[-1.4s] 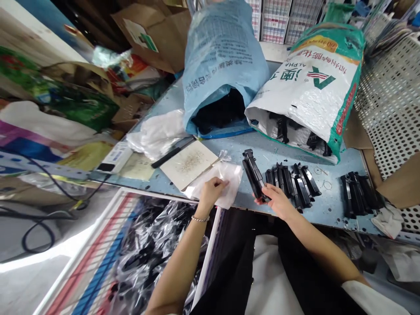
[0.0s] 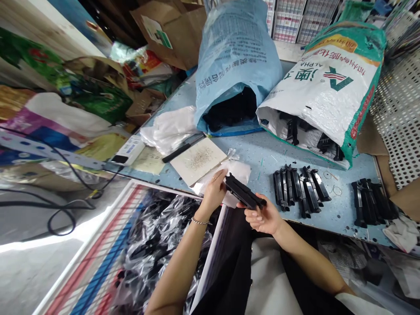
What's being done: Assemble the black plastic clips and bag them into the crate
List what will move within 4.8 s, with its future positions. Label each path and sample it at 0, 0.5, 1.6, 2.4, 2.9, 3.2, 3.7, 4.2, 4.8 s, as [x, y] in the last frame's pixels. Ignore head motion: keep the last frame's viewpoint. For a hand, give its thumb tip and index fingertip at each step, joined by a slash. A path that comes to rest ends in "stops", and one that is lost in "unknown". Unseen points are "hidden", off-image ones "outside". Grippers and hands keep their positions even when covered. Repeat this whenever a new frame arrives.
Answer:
black plastic clip: [280, 188] [280, 188] [279, 198] [271, 188] [249, 189] [245, 189] [248, 185] [158, 221] hidden
black plastic clip: [291, 185] [291, 185] [291, 185] [291, 185] [291, 185] [291, 185] [291, 185] [293, 183] [274, 181]
small clear plastic bag: [231, 182] [233, 184] [158, 251] hidden hidden hidden hidden hidden hidden
small clear plastic bag: hidden hidden [225, 183] [230, 181] [230, 184] [232, 184] [244, 182] [158, 221] hidden
left hand: [222, 185]/[228, 172] [222, 186]/[228, 170] [172, 243]/[170, 249] [234, 182]/[233, 181] [226, 181]/[230, 180] [223, 180]/[229, 172] [245, 206]/[259, 190] [162, 219]/[163, 216] [239, 181]/[238, 185]
right hand: [256, 193]/[241, 203] [255, 193]/[240, 204] [268, 185]/[266, 188] [281, 180]/[268, 177] [257, 189]/[254, 198] [253, 186]/[242, 197] [247, 196]/[245, 194] [290, 188]/[294, 182] [282, 194]/[283, 179]

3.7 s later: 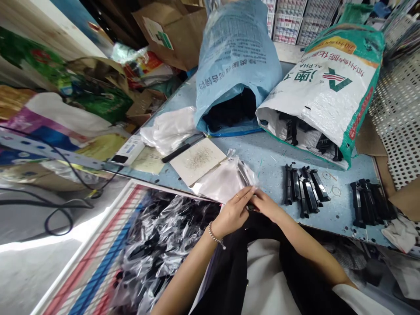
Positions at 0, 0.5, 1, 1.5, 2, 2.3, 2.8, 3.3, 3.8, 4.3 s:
black plastic clip: [247, 184] [155, 221] hidden hidden hidden hidden hidden hidden hidden hidden
black plastic clip: [291, 184] [292, 183] [273, 180] [251, 187] [247, 189] [249, 185] hidden hidden hidden hidden
black plastic clip: [306, 194] [306, 194] [306, 194] [306, 194] [306, 194] [306, 194] [307, 192] [290, 193] [246, 188] [246, 188]
small clear plastic bag: [243, 181] [156, 221] hidden hidden hidden hidden hidden hidden hidden hidden
small clear plastic bag: hidden [224, 181] [230, 179] [229, 183] [233, 182] [244, 182] hidden hidden hidden hidden
left hand: [243, 205]/[257, 189] [161, 219]/[161, 216] [238, 181]/[237, 184] [224, 180]/[229, 179] [231, 189]/[242, 177] [254, 210]/[269, 196] unknown
right hand: [246, 195]/[244, 193] [289, 187]/[293, 181] [281, 193]/[282, 178] [257, 190]/[247, 195] [255, 188]/[243, 194] [253, 201]/[251, 194] [302, 203]/[311, 192] [297, 204]/[299, 193] [256, 190]/[246, 198] [253, 185]/[242, 193]

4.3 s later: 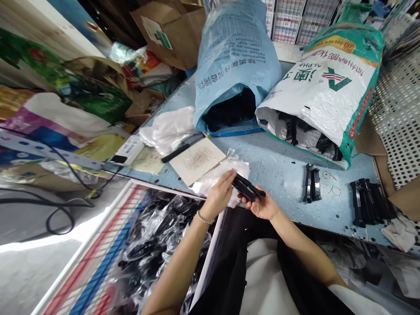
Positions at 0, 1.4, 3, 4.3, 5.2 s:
black plastic clip: [312, 183] [294, 182] [242, 191] hidden hidden
black plastic clip: hidden hidden hidden [292, 139] [286, 187]
left hand: [231, 187]/[237, 173] [236, 178]/[233, 182] [224, 182]/[232, 170] unknown
right hand: [253, 185]/[241, 193] [294, 194]/[292, 191] [250, 190]/[237, 198] [293, 147]/[288, 150] [296, 178]/[293, 188]

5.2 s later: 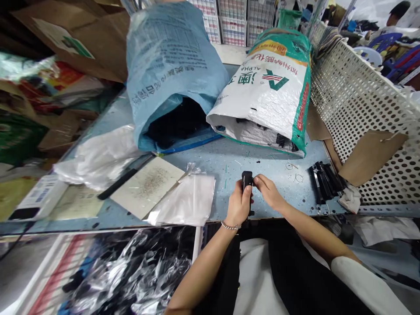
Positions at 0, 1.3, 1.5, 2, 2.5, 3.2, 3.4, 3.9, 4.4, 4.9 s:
black plastic clip: [247, 188] [248, 194] [250, 196] [247, 189] [261, 198] [271, 199] stops
black plastic clip: hidden hidden hidden hidden hidden [254, 188] [253, 193] [245, 186] [252, 196] [254, 195]
black plastic clip: hidden hidden hidden hidden hidden [286, 158] [286, 158] [286, 158] [279, 163] [260, 196]
left hand: [250, 184]/[249, 184] [252, 196]/[247, 185] [254, 194]/[249, 187] [245, 180]/[242, 178] [255, 188]/[254, 177] [259, 191]/[256, 185] [260, 189]/[256, 186] [248, 183]/[239, 179] [250, 184]/[243, 174] [260, 188]/[259, 190]
right hand: [255, 177]/[256, 187] [257, 188]/[260, 196] [255, 194]/[263, 193] [254, 206]/[258, 213] unknown

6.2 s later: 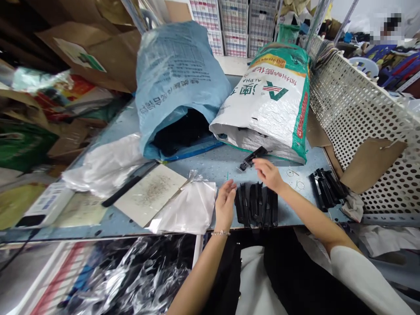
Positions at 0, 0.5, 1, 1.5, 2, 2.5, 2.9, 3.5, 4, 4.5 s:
black plastic clip: [270, 206] [270, 206] [270, 206] [270, 206] [269, 201] [287, 186] stops
black plastic clip: [257, 205] [257, 205] [257, 205] [257, 205] [255, 202] [272, 194] stops
black plastic clip: [253, 158] [244, 159] [252, 190] [238, 200] [229, 201] [242, 199] [241, 196] stops
left hand: [233, 188]/[230, 180] [243, 168]/[242, 162] [255, 191]/[252, 179] [238, 190]/[242, 197] [227, 192]/[226, 191] [237, 192]/[236, 183] [237, 191]/[236, 183] [245, 197]/[243, 183] [250, 208]/[239, 186] [249, 204]/[241, 187]
right hand: [259, 167]/[253, 167] [264, 174]/[260, 170] [260, 178]/[260, 187] [242, 227]/[249, 222] [256, 206]/[253, 198] unknown

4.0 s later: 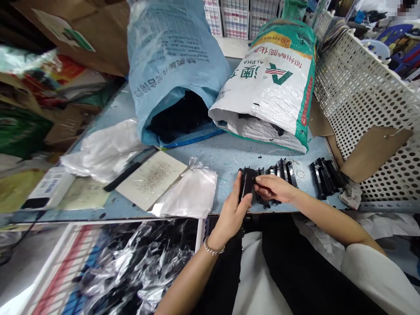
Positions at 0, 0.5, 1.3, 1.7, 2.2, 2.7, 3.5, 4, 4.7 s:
black plastic clip: [242, 183] [242, 183] [242, 183] [242, 183] [242, 183] [242, 183] [242, 183] [236, 188] [204, 183]
black plastic clip: [247, 188] [247, 191] [234, 189] [224, 190] [229, 180] [214, 196] [191, 199] hidden hidden
left hand: [250, 194]/[239, 173] [250, 190]/[242, 174] [232, 181]/[238, 179] [224, 189]/[218, 179] [208, 189]/[209, 190] [193, 190]/[196, 187] [201, 235]/[207, 217] [185, 207]/[188, 204] [198, 190]/[195, 189]
right hand: [255, 178]/[252, 190] [252, 180]/[258, 188] [242, 215]/[249, 213] [238, 213]/[236, 202] [234, 198]/[234, 192] [224, 194]/[214, 207] [209, 240]/[200, 222] [241, 172]/[231, 175] [223, 195]/[223, 196]

